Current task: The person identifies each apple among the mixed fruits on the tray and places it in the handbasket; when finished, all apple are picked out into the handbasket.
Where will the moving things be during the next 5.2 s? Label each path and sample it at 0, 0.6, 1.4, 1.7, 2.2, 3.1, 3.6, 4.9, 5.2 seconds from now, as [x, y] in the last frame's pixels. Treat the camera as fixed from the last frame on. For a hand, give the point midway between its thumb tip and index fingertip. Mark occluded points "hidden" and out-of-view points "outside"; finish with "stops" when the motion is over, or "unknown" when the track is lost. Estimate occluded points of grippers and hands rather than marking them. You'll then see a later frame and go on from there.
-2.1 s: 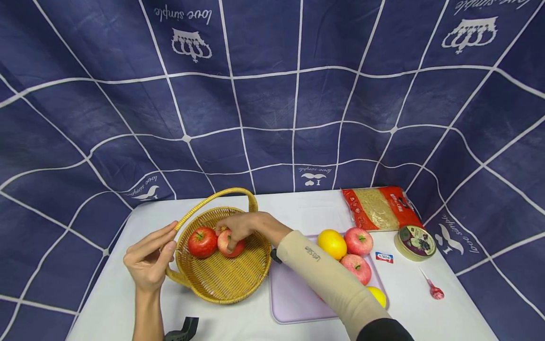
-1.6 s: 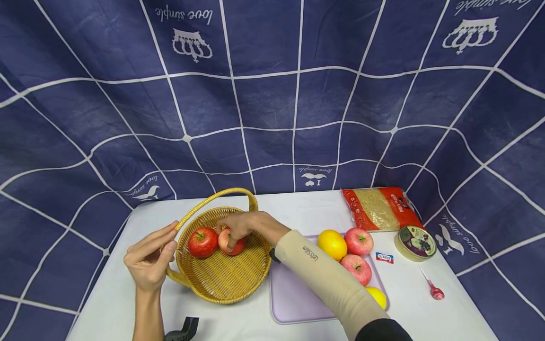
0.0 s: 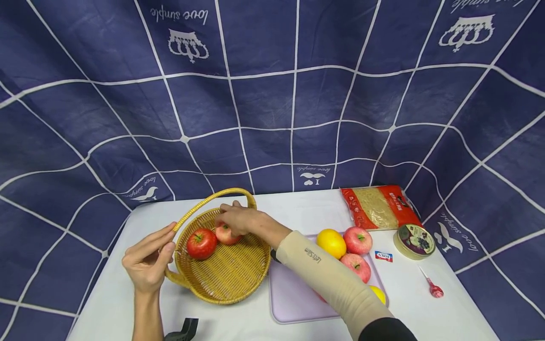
right hand: [220, 234] [220, 233] [219, 238] [222, 241] [232, 244] [281, 252] [306, 261] [323, 279] [323, 288]

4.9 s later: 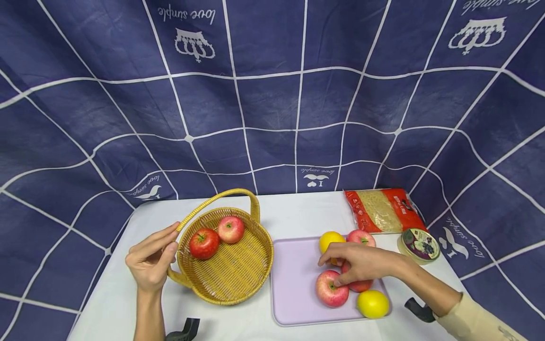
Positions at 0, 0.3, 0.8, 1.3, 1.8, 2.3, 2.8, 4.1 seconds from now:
large pink-red apple: [332, 289] [332, 289] [332, 289] [330, 290] [329, 291] [329, 291] [329, 291] [321, 292]
right hand: [326, 282] [327, 291] [326, 299] [321, 300] [320, 302] [321, 302] [319, 302] [316, 303]

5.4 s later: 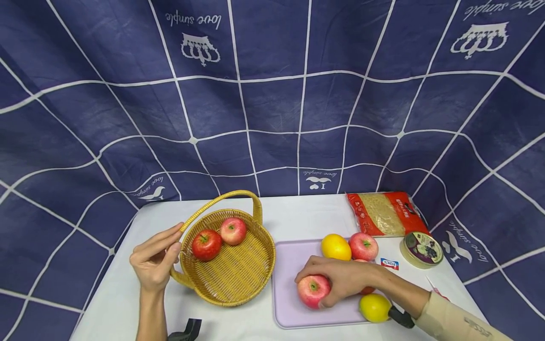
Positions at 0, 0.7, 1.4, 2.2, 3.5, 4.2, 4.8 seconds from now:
large pink-red apple: [314, 290] [303, 284] [289, 277] [274, 273] [244, 277] [226, 275] [216, 272]
right hand: [307, 299] [296, 293] [281, 286] [266, 282] [235, 288] [215, 284] [204, 280]

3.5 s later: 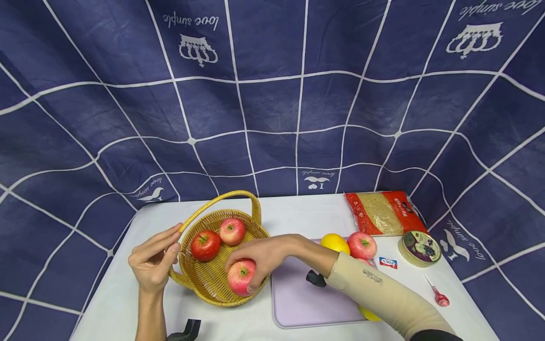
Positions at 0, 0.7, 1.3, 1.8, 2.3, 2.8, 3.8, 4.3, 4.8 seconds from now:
large pink-red apple: [244, 277] [225, 275] [215, 273] [207, 273] [205, 273] [209, 274] stops
right hand: [234, 288] [214, 284] [203, 281] [195, 283] [193, 282] [200, 281] [201, 278] [205, 274] [211, 272]

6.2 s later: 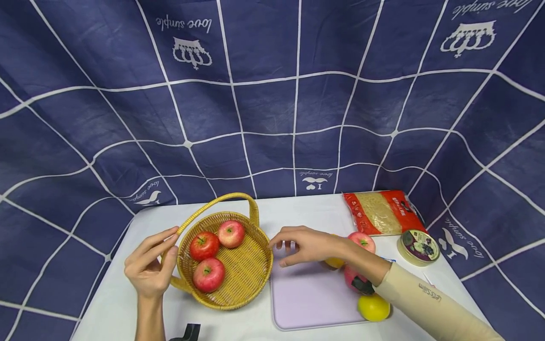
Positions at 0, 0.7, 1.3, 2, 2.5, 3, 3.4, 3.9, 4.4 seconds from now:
right hand: [270, 261] [316, 246] [347, 241] [354, 247] [352, 248] [351, 247] [351, 247] [353, 244] [352, 239]

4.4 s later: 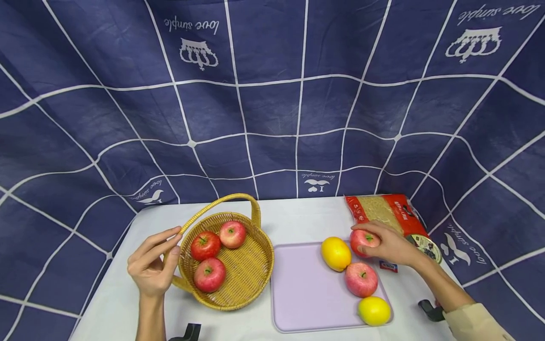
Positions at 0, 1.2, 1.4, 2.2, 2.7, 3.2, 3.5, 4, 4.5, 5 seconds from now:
pink-red apple: [364, 242] [349, 238] [345, 240] [334, 242] [326, 243] [314, 244] [306, 244] [292, 246] [279, 250] [264, 258]
right hand: [354, 242] [338, 241] [334, 242] [323, 246] [315, 247] [302, 249] [293, 250] [280, 251] [265, 256] [250, 266]

